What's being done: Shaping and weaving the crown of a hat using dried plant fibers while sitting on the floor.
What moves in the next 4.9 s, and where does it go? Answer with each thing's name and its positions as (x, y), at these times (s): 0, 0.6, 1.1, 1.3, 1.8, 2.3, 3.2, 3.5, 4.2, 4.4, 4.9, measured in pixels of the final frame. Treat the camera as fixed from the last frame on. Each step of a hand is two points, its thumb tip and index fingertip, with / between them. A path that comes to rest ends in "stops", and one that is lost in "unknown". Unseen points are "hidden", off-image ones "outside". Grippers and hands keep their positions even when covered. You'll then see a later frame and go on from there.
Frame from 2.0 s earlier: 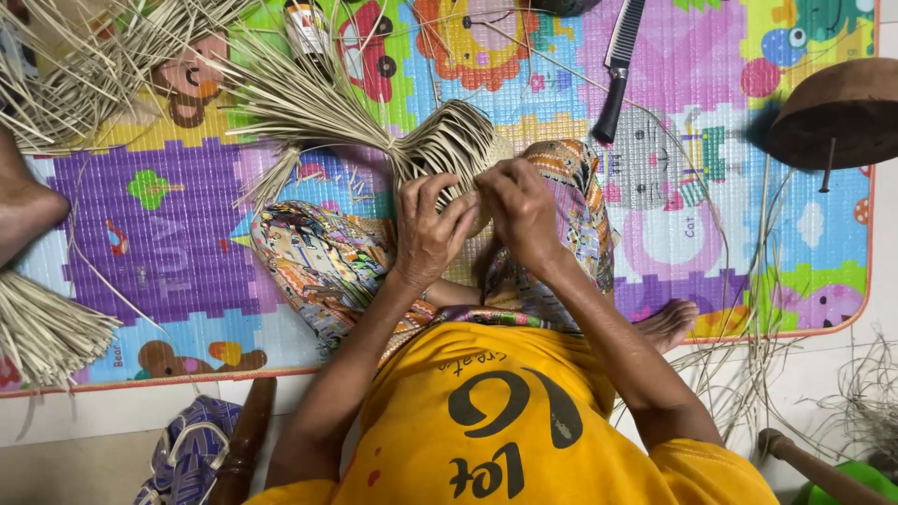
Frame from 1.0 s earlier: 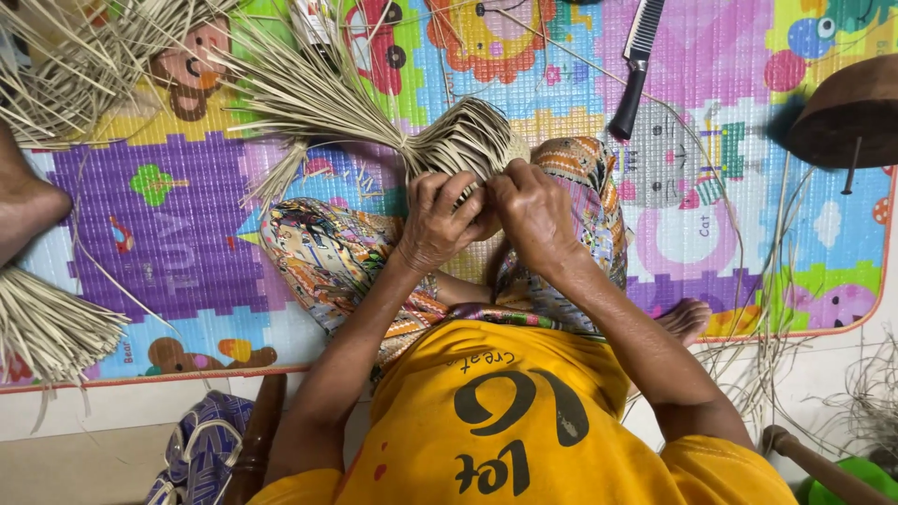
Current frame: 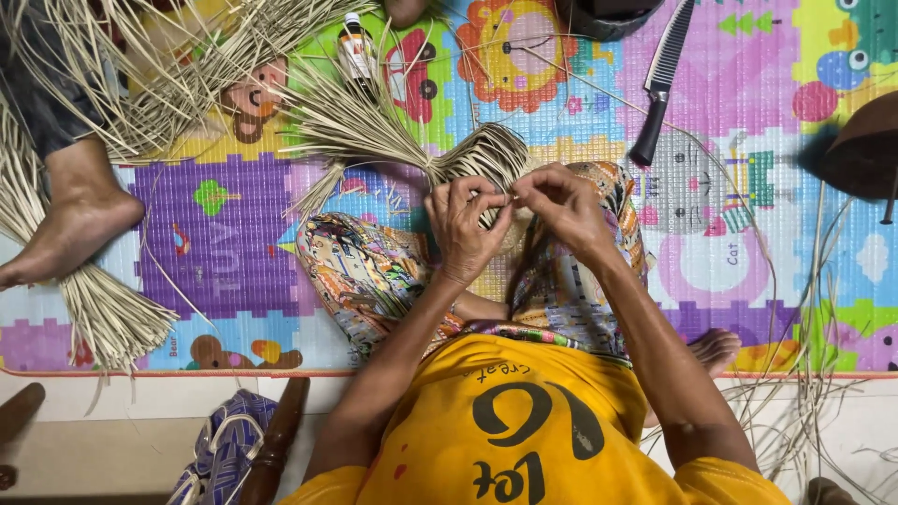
partly woven straw hat crown: (485, 168) (492, 175) (477, 184) (479, 182) (475, 181) (475, 179) (480, 185) (484, 185) (490, 185) (483, 182) (490, 196)
left hand: (504, 201)/(498, 203) (516, 198)/(503, 209) (477, 256)/(459, 269) (481, 221)/(477, 215) (483, 217)/(477, 219) (479, 218)/(492, 215) (482, 226)/(498, 224) (476, 225)/(498, 214) (481, 224)/(508, 216) (478, 218)/(496, 211) (430, 235)/(428, 230)
right hand: (519, 199)/(516, 194) (607, 172)/(594, 162) (520, 200)/(518, 180) (505, 207)/(499, 192) (500, 216)/(494, 206) (508, 211)/(511, 193) (520, 160)/(519, 161) (844, 150)/(838, 105) (598, 199)/(618, 168) (512, 202)/(516, 174) (517, 208)/(540, 164)

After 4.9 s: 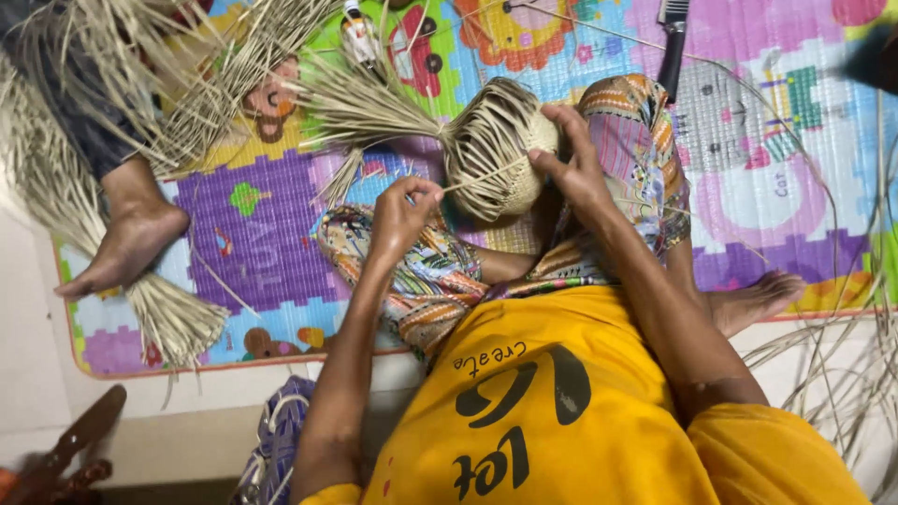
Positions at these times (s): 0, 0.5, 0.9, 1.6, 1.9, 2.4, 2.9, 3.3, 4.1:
partly woven straw hat crown: (497, 149) (505, 159) (508, 158) (491, 140) (490, 131) (489, 137) (487, 134) (481, 160) (459, 138)
left hand: (443, 199)/(442, 194) (451, 203)/(465, 184) (446, 198)/(459, 185) (452, 184)/(444, 185) (441, 175)/(439, 176) (439, 178)/(447, 180) (435, 171)/(434, 170) (424, 212)/(423, 213) (386, 233)/(381, 243)
right hand: (524, 155)/(542, 108) (538, 170)/(556, 107) (542, 167)/(560, 113) (546, 150)/(549, 101) (543, 144)/(554, 102) (546, 134)/(562, 95) (534, 93)/(554, 68) (538, 173)/(529, 128) (516, 164)/(528, 110)

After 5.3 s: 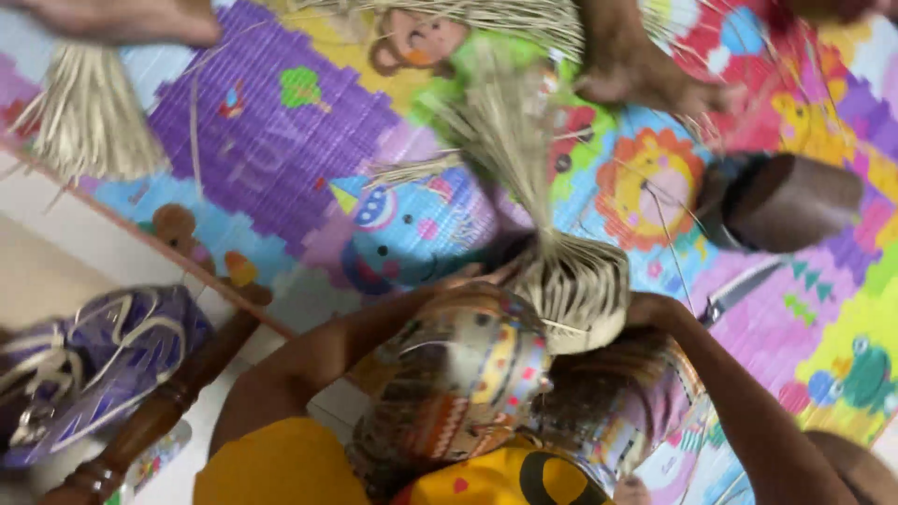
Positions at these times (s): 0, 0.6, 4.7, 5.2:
partly woven straw hat crown: (572, 290) (650, 269) (656, 321) (656, 321)
left hand: (482, 273)/(514, 260) (530, 239)/(521, 241) unknown
right hand: (610, 315)/(599, 299) (727, 262)/(722, 240) unknown

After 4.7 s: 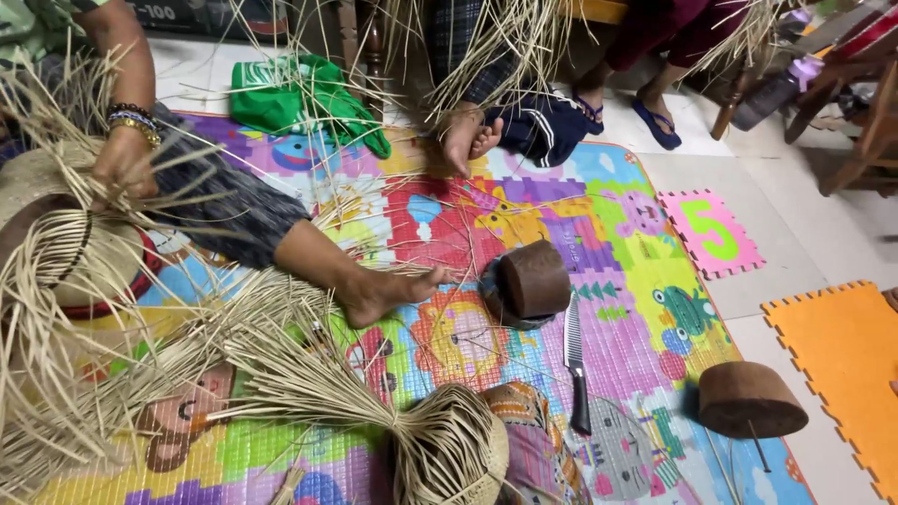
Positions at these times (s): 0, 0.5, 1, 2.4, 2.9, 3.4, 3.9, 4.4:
partly woven straw hat crown: (449, 446) (449, 446) (449, 446) (393, 433) (387, 437) (383, 445) (385, 445) (389, 441)

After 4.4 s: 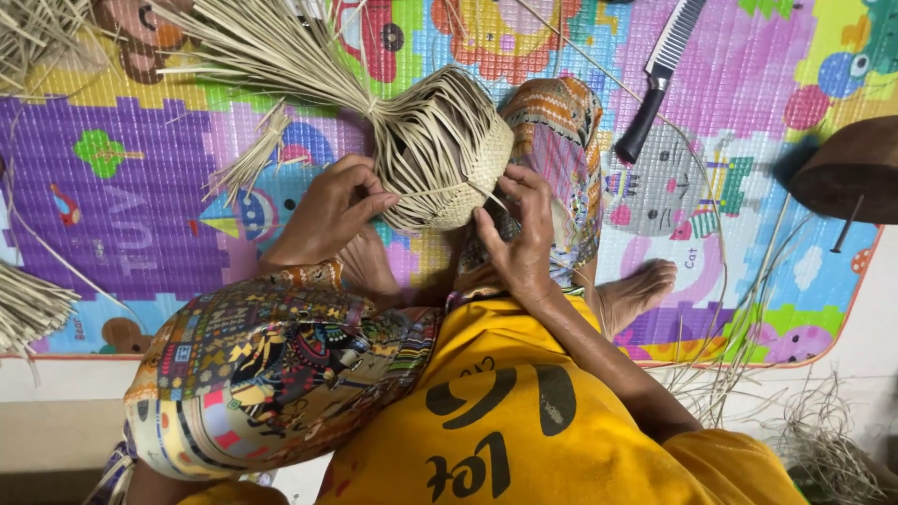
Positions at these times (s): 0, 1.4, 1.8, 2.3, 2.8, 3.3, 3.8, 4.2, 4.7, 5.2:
partly woven straw hat crown: (441, 149) (454, 155) (469, 144) (470, 151) (497, 138) (516, 110) (478, 144) (481, 142) (479, 150) (462, 176)
left hand: (392, 202)/(378, 202) (363, 203)/(359, 202) (340, 219)/(328, 214) (362, 204)/(358, 191) (351, 211)/(352, 204) (354, 184)/(358, 175) (392, 206)/(391, 167) (415, 190)/(410, 175) (405, 197)/(404, 183) (396, 230)/(395, 229)
right hand: (478, 207)/(502, 179) (410, 206)/(422, 199) (431, 206)/(440, 192) (430, 210)/(440, 196) (441, 174)/(436, 172) (430, 156)/(424, 168) (434, 173)/(433, 158) (430, 174)/(430, 158) (422, 183)/(420, 164) (457, 56)/(459, 85)

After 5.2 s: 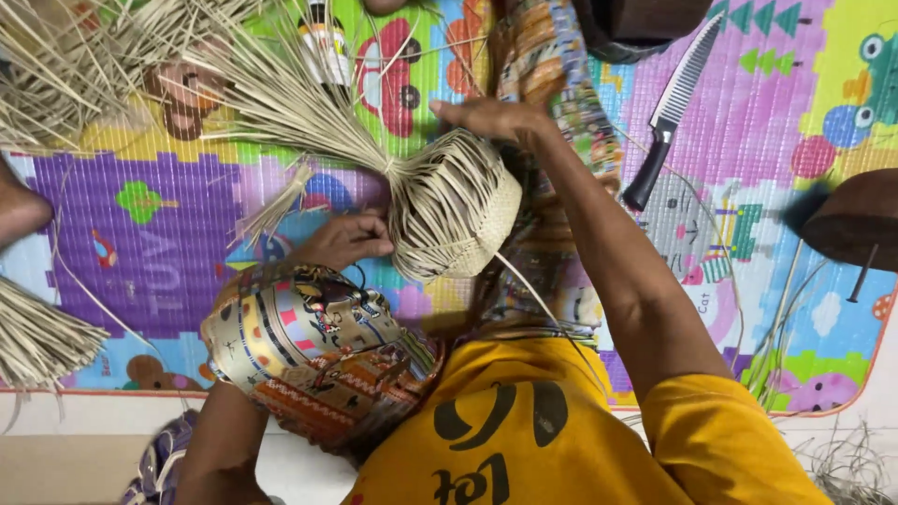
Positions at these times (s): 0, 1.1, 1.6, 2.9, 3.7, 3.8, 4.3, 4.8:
partly woven straw hat crown: (452, 202) (446, 202) (461, 200) (477, 218) (480, 209) (480, 207) (479, 198) (479, 197)
left hand: (385, 249)/(385, 249) (332, 248)/(323, 241) (281, 286)/(282, 275) (314, 241)/(313, 232) (478, 245)/(477, 240) (486, 235)/(489, 235) (485, 233)/(491, 239) (481, 257)/(494, 249)
right hand: (436, 95)/(445, 120) (393, 244)/(399, 231) (409, 248)/(416, 242) (416, 264)/(427, 254) (532, 155)/(534, 140) (543, 201)/(547, 183) (516, 277)/(518, 268) (502, 231)/(504, 229)

